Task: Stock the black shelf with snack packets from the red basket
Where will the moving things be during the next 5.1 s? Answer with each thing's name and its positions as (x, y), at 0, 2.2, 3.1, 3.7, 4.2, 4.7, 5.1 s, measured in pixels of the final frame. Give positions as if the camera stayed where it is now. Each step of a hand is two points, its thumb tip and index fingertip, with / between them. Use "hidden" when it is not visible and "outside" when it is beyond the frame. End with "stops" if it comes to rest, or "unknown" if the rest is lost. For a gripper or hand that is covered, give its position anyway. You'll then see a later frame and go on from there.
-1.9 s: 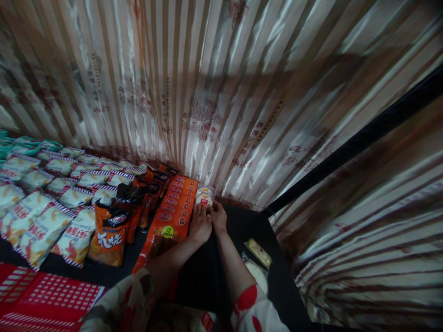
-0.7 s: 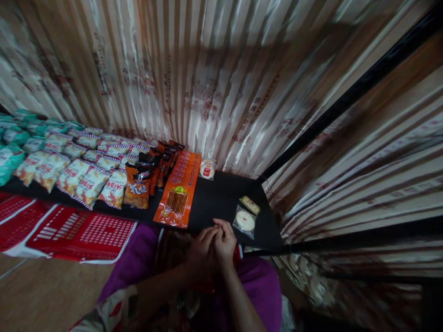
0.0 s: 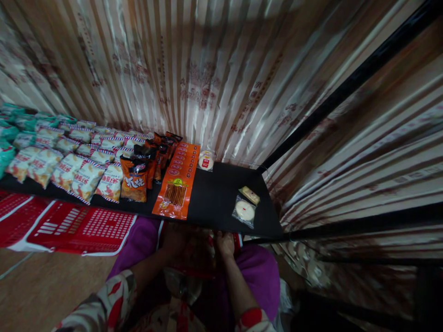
left hand: (184, 235)/(187, 229) (184, 234)/(186, 230) (184, 245)/(185, 230) (186, 254)/(193, 244) (194, 262)/(203, 250) (204, 267)/(210, 250) (201, 254)/(206, 250)
right hand: (221, 231)/(222, 231) (197, 235)/(197, 229) (205, 250)/(203, 233) (208, 251)/(213, 235) (213, 254)/(213, 236) unknown

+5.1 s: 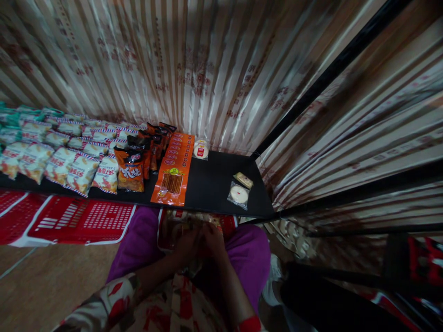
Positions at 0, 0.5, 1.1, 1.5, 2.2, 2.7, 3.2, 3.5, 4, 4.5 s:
round white cake packet with red label: hidden (200, 228) (202, 220) (204, 216) (203, 214) (203, 215) (206, 208) (212, 206) (211, 200) (209, 194)
left hand: (200, 236)/(205, 232) (196, 225)/(202, 223) (196, 217)/(199, 218) (198, 215)/(200, 215) (197, 216)/(192, 211) (202, 224)/(198, 220) unknown

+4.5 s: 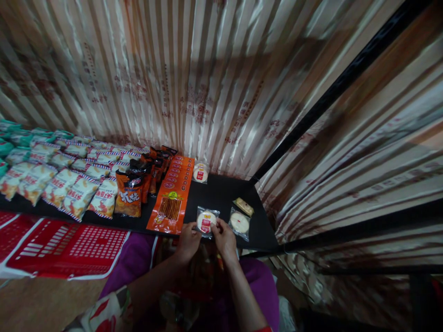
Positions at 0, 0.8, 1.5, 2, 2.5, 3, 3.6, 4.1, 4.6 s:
round white cake packet with red label: (207, 222) (205, 200) (203, 185) (202, 179) stops
left hand: (198, 233)/(201, 226) (202, 213)/(200, 201) (203, 200)/(203, 190) (202, 195)/(203, 185) (202, 191)/(203, 183) (202, 191)/(201, 183) (202, 192)/(204, 185) (203, 204)/(207, 198) (202, 226)/(208, 217)
right hand: (213, 224)/(213, 220) (211, 201)/(210, 200) (209, 187)/(210, 185) (207, 182)/(208, 180) (207, 181)/(208, 179) (206, 181)/(208, 178) (208, 181)/(211, 178) (210, 193)/(209, 189) (210, 210)/(207, 205)

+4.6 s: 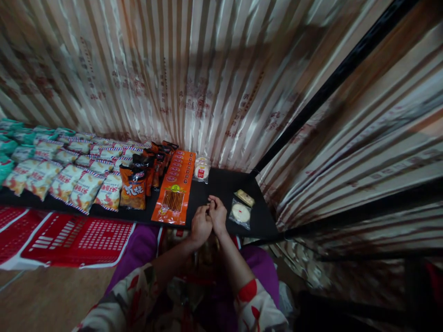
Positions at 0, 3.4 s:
left hand: (205, 217)/(210, 207) (202, 233)/(200, 230)
right hand: (213, 201)/(209, 197) (204, 236)/(202, 236)

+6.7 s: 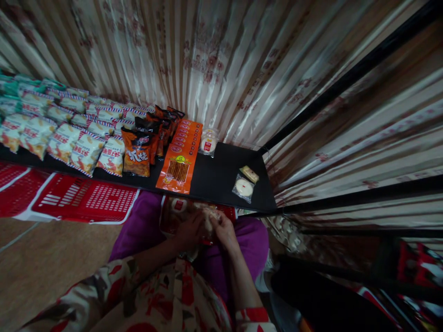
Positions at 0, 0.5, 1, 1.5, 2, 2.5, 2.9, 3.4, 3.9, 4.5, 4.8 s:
round white cake packet with red label: (209, 219) (211, 222) (211, 217) (206, 210) (207, 206) (210, 198) (209, 195) (213, 193) (216, 182) (214, 172) (213, 166)
left hand: (202, 227)/(206, 214) (207, 237)/(210, 218) (207, 225)/(211, 216) (202, 211)/(206, 206) (203, 203)/(202, 205) (209, 201)/(204, 200) (207, 199)/(205, 198) (208, 192)/(212, 188) (204, 183)/(206, 179) (207, 180)/(207, 169) (208, 179)/(208, 168)
right hand: (211, 215)/(210, 212) (216, 212)/(213, 209) (220, 203)/(211, 207) (217, 202)/(209, 209) (214, 203)/(210, 209) (218, 199)/(214, 204) (216, 200)/(212, 203) (218, 197)/(217, 193) (219, 185)/(218, 184) (217, 176)/(217, 175) (217, 170)/(217, 169)

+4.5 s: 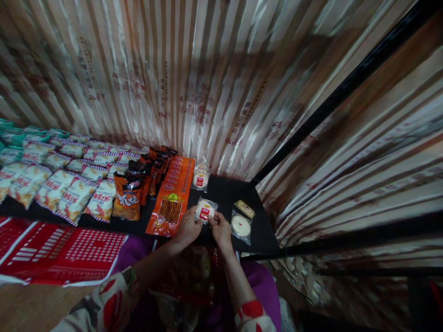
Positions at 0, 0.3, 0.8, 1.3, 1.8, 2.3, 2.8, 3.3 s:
round white cake packet with red label: (206, 211) (205, 204) (203, 193) (202, 185) stops
left hand: (199, 220)/(199, 207) (201, 218)/(200, 205) (200, 210)/(200, 196) (200, 204)/(200, 191) (200, 203)/(201, 190) (201, 203)/(201, 191) (203, 206)/(205, 198) (204, 220)/(209, 216)
right hand: (209, 215)/(209, 213) (209, 207)/(209, 206) (208, 197)/(208, 195) (208, 190)/(208, 187) (207, 188)/(209, 185) (207, 188)/(209, 185) (209, 194)/(212, 189) (212, 210)/(208, 204)

